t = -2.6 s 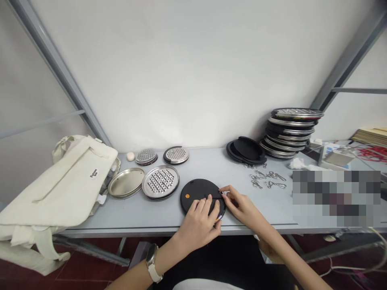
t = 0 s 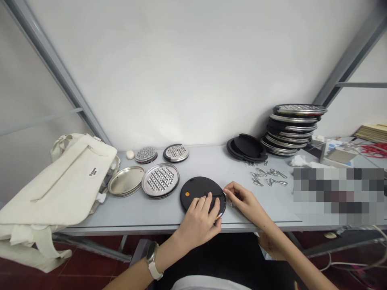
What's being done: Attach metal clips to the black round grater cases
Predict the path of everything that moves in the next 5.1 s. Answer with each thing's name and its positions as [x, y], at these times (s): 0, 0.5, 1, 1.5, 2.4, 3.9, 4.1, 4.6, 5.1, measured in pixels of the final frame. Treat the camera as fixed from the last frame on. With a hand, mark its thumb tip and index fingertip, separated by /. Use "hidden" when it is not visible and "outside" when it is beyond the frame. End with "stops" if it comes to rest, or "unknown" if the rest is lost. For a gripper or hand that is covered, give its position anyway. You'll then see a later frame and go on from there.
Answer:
left hand: [217, 218]/[219, 200] [217, 218]/[219, 200] [217, 217]/[219, 200] [217, 218]/[219, 200] [217, 218]/[219, 200] [218, 218]/[219, 200] [218, 218]/[219, 200] [218, 218]/[219, 200] [188, 225]/[194, 204]
right hand: [226, 190]/[226, 195] [227, 187]/[229, 193] [227, 189]/[227, 190] [224, 192]/[220, 188] [223, 194]/[221, 191] [224, 193]/[222, 194] [224, 193]/[223, 189] [225, 193]/[220, 189] [224, 193]/[218, 188]

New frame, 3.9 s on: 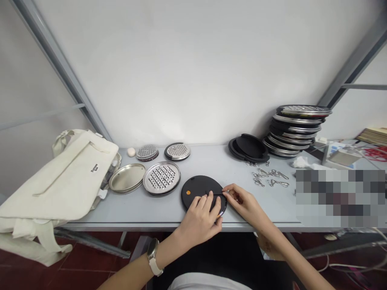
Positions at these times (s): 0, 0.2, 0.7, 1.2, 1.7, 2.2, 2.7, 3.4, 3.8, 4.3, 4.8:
black round grater case with orange sticker: [204, 197] [204, 196] [204, 196] [205, 197] [211, 200] stops
small metal clip: [225, 192] [226, 188] [224, 189] [224, 189] [228, 186] stops
left hand: [219, 217]/[220, 199] [219, 217]/[220, 199] [219, 217]/[220, 199] [189, 223]/[196, 202] [203, 234]/[208, 217] [203, 231]/[209, 219] [203, 232]/[211, 222] stops
right hand: [225, 193]/[224, 193] [226, 192]/[225, 188] [227, 192]/[221, 188] [226, 192]/[220, 187] [230, 186]/[224, 183] [231, 186]/[227, 186] [231, 186]/[224, 181] [231, 187]/[225, 183] [231, 186]/[226, 184] [231, 187]/[225, 182] [232, 186]/[229, 184]

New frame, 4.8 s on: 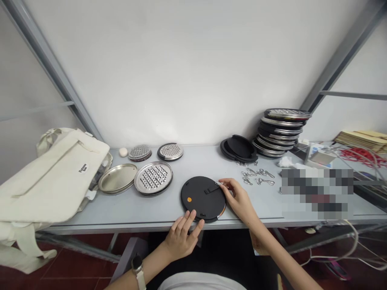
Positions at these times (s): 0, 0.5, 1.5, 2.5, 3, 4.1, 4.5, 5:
small metal clip: [221, 184] [216, 184] [220, 186] [222, 187] [223, 187] [225, 184] [230, 209] [229, 192]
right hand: [222, 184]/[219, 183] [222, 185]/[216, 183] [221, 187]/[215, 182] [221, 189]/[218, 185] [221, 190]/[218, 186] [225, 183]/[222, 184] [230, 202]/[234, 199] [228, 193]/[231, 195]

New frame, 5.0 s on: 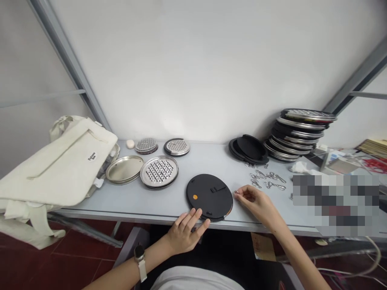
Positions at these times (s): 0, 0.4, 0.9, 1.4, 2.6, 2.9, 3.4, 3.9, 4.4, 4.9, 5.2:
small metal clip: [236, 193] [225, 181] [227, 182] [224, 182] [226, 183] stops
right hand: [235, 193]/[238, 195] [225, 180]/[228, 184] [229, 183]/[223, 182] [229, 184]/[224, 181] [227, 184]/[222, 182] [228, 184]/[224, 182] [227, 183]/[231, 191] [227, 183]/[231, 192] [226, 183]/[230, 190] [228, 183]/[228, 187] [227, 184]/[226, 186]

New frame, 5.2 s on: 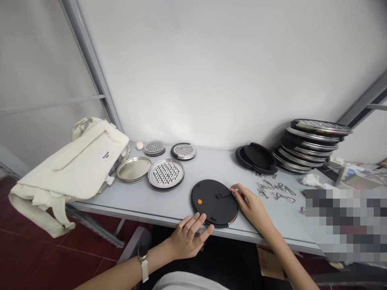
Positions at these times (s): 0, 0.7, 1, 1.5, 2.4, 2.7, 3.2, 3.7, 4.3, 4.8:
right hand: [233, 191]/[231, 193] [239, 190]/[236, 192] [236, 189]/[234, 186] [234, 190]/[232, 189] [233, 191]/[225, 186] [231, 191]/[223, 187] [230, 192]/[224, 188] [233, 190]/[230, 192] [235, 190]/[228, 188] [235, 192]/[225, 186]

